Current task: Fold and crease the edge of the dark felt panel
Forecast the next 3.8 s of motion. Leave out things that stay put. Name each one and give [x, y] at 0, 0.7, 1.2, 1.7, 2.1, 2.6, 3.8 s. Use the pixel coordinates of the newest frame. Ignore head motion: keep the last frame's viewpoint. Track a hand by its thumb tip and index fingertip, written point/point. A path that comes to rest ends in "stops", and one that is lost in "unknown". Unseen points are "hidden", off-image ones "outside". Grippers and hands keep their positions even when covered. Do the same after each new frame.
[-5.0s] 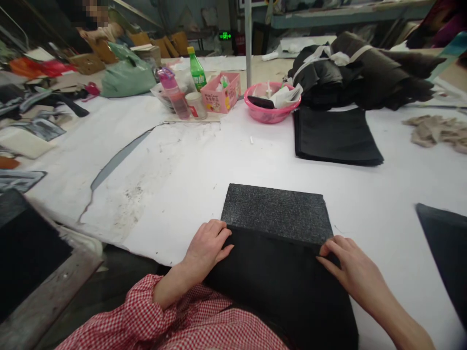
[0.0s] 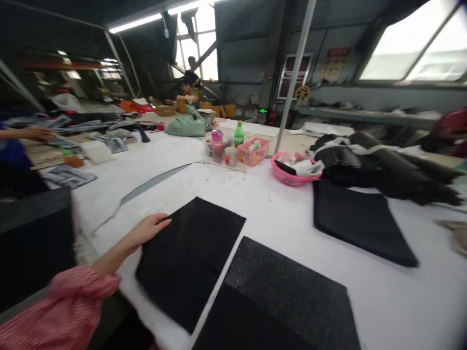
black fabric panel: hidden [276, 254] [362, 215] [352, 221] [353, 224] [355, 223] [354, 219]

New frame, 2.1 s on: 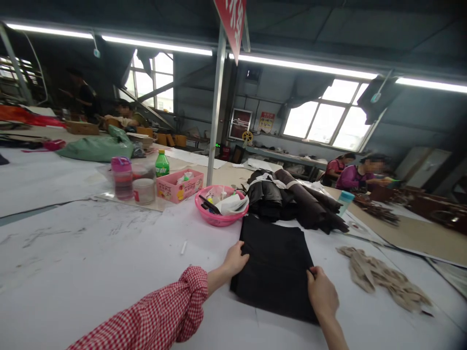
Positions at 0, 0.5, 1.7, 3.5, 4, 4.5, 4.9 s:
left hand: [249, 255]/[247, 245] [252, 237]/[251, 231] outside unknown
right hand: [308, 271]/[311, 273] [313, 263]/[317, 266] outside/[310, 347] unknown

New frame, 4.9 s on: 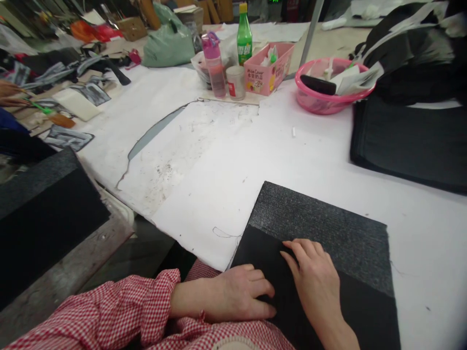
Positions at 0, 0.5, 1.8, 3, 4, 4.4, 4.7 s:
black fabric panel: [310, 297] [308, 298] [312, 307] [316, 309] [303, 279] stops
left hand: [267, 313]/[273, 311] [270, 273]/[271, 271] [272, 252]/[261, 234] [274, 245]/[266, 240] [259, 231]/[264, 230] [256, 231]/[264, 228] [254, 231]/[263, 228]
right hand: [285, 250]/[286, 244] [288, 249]/[290, 248] [288, 253]/[287, 254] [357, 277]/[362, 271] [292, 246]/[278, 235] stops

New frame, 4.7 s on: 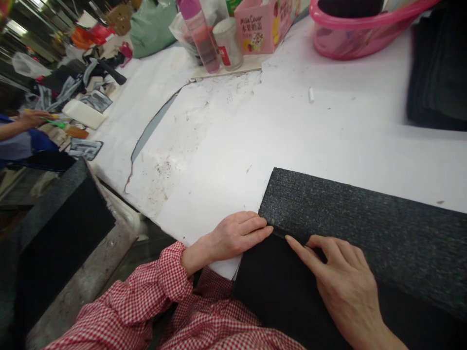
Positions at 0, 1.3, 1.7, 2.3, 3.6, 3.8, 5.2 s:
black fabric panel: [332, 306] [332, 310] [334, 315] [332, 316] [349, 332] [352, 332] [360, 343]
left hand: [262, 235]/[274, 231] [258, 233]/[266, 229] [258, 234]/[267, 229] [258, 234]/[268, 229] [270, 248]/[282, 236] [268, 247]/[284, 236] [296, 259]/[318, 251]
right hand: [313, 254]/[291, 239] [309, 253]/[290, 237] [307, 252]/[289, 236] [306, 253]/[287, 236] [312, 259]/[297, 240] [326, 266]/[307, 246] [363, 281]/[336, 258]

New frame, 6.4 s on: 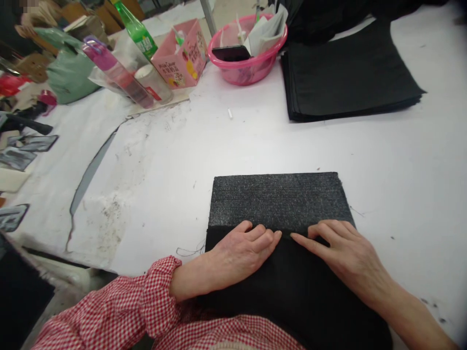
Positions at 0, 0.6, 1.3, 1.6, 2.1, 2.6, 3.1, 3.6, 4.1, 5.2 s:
black fabric panel: [286, 287] [291, 290] [294, 291] stops
left hand: [266, 248]/[282, 234] [283, 250]/[301, 236] [302, 251]/[318, 238] [315, 255]/[331, 241] [320, 260]/[336, 246] [310, 267]/[327, 254] [310, 265]/[323, 254] [306, 260]/[318, 249] [306, 259]/[319, 246] [318, 256]/[333, 244]
right hand: [313, 244]/[294, 234] [336, 247]/[315, 238] [355, 252]/[333, 240] [362, 253]/[340, 240] [371, 253]/[347, 241] [378, 254]/[370, 234] [337, 245]/[331, 241] [340, 249]/[327, 243] [339, 252]/[325, 243] [365, 254]/[348, 242]

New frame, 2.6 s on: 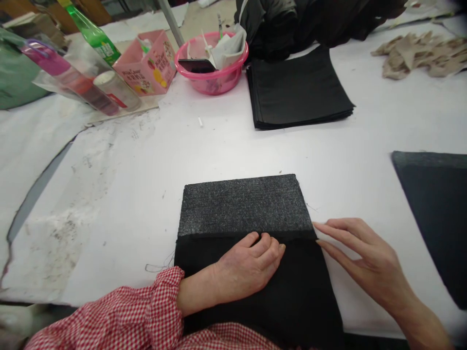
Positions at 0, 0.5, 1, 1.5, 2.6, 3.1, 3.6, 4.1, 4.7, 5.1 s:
left hand: [272, 262]/[285, 248] [271, 261]/[282, 248] [267, 256]/[278, 245] [268, 256]/[279, 242] [277, 251]/[290, 238] [285, 251]/[297, 237] [294, 251]/[304, 237] [296, 251]/[309, 236] stops
right hand: [323, 243]/[314, 226] [293, 239]/[288, 236] [296, 242]/[285, 238] [295, 245]/[283, 238] [315, 244]/[301, 235] [322, 246]/[305, 236] [327, 245]/[312, 235] [332, 245]/[319, 235] [326, 244]/[314, 235] [329, 248]/[315, 237]

